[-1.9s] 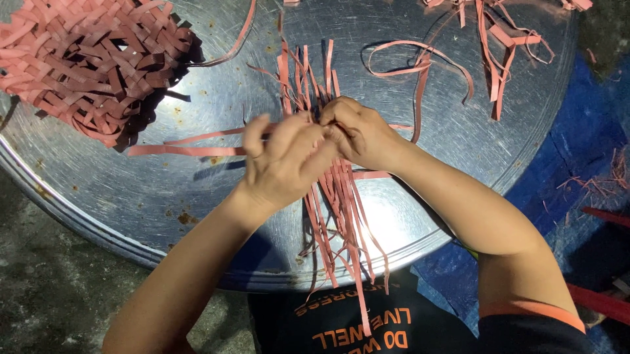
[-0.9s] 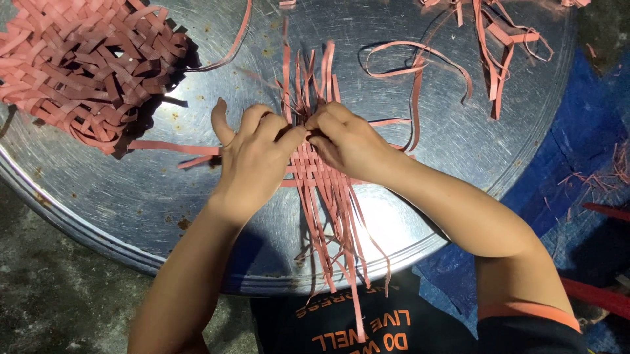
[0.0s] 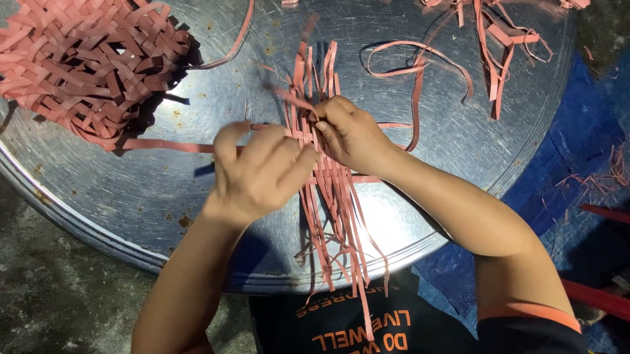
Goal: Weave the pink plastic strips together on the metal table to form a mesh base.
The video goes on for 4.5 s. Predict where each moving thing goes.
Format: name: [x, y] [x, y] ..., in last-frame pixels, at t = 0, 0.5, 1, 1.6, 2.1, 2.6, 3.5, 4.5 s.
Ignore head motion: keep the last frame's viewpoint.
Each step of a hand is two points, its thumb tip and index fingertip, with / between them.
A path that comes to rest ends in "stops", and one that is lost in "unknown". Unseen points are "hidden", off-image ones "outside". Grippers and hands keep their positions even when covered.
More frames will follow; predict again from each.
left hand: [311, 144]/[308, 153] [303, 131]/[301, 139] [304, 136]/[302, 135] [304, 109]/[299, 101] [301, 106]/[299, 102] [296, 107]/[296, 100] [297, 113]/[292, 88] [291, 121]/[291, 103]

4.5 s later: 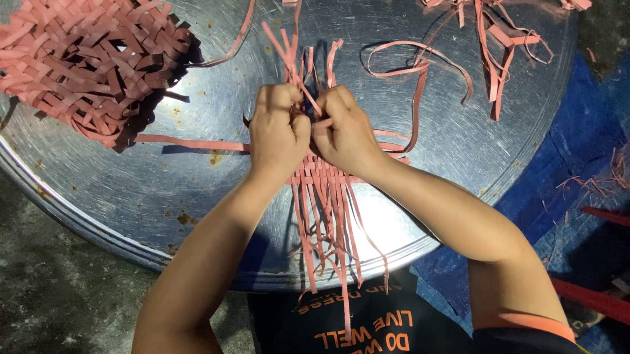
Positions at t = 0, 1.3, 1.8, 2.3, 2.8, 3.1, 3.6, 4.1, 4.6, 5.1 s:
left hand: [294, 117]/[294, 99] [299, 109]/[314, 100] [301, 120]/[308, 114] [314, 130]/[326, 120] [316, 127]/[321, 109] [302, 113]/[308, 107] [308, 141]/[309, 121] [306, 144]/[312, 127] [311, 191]/[302, 131] [314, 188]/[303, 138]
right hand: [322, 119]/[321, 114] [315, 120]/[318, 110] [319, 112]/[314, 108] [321, 116]/[309, 113] [313, 119]/[320, 119] [319, 115]/[320, 109] [330, 123]/[331, 109] [347, 154]/[346, 125] [349, 161]/[349, 131] [345, 158]/[348, 136]

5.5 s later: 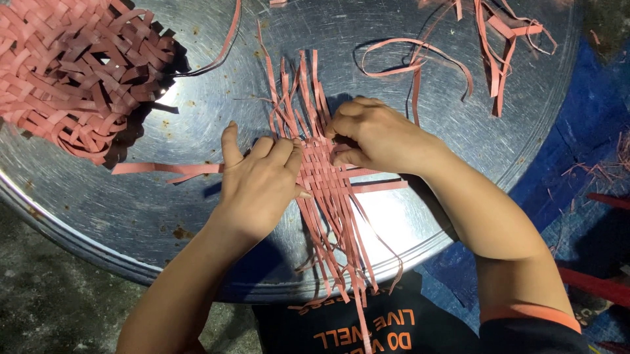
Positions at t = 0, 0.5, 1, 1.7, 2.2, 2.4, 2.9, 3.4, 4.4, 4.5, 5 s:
left hand: [310, 192]/[296, 144] [307, 206]/[296, 146] [305, 202]/[296, 147] [301, 171]/[294, 148] [297, 185]/[297, 153] [300, 191]/[296, 157] [299, 184]/[292, 157] [284, 181]/[293, 162] [281, 181]/[292, 169] [281, 180]/[292, 169] [300, 206]/[298, 170]
right hand: [333, 164]/[335, 139] [359, 194]/[335, 141] [349, 176]/[333, 143] [344, 160]/[339, 143] [347, 169]/[336, 147] [346, 172]/[334, 144] [342, 171]/[337, 142] [344, 167]/[338, 143] [344, 169]/[340, 144] [345, 170]/[338, 143] [348, 189]/[339, 146]

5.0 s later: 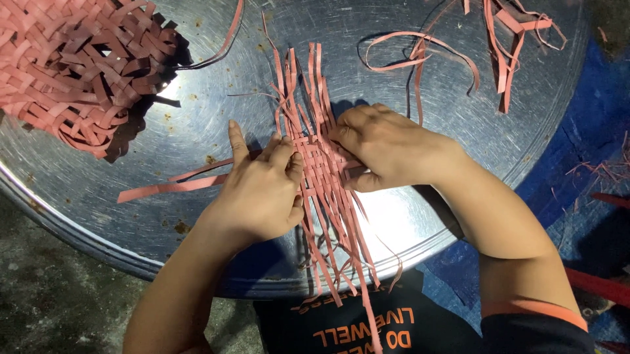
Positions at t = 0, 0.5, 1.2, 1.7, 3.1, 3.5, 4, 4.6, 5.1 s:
left hand: [299, 201]/[297, 164] [307, 199]/[296, 163] [307, 191]/[297, 167] [309, 187]/[301, 161] [273, 154]/[276, 140] [261, 159]/[272, 145] [267, 135]/[279, 150] [282, 132]/[275, 132] [293, 131]/[282, 119]
right hand: [348, 184]/[339, 140] [345, 183]/[334, 139] [346, 180]/[337, 140] [342, 172]/[340, 144] [301, 141]/[297, 137] [299, 146]/[292, 131] [298, 144]/[286, 128] [299, 132]/[295, 133] [301, 138]/[300, 134]

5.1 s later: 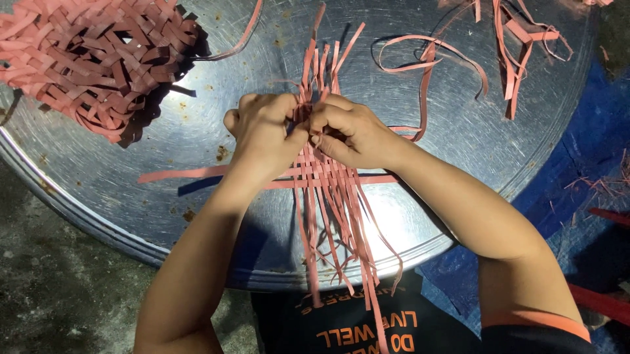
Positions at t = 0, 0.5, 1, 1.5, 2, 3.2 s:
left hand: [305, 130]/[295, 117] [306, 132]/[296, 123] [304, 128]/[302, 117] [294, 123]/[296, 114] stops

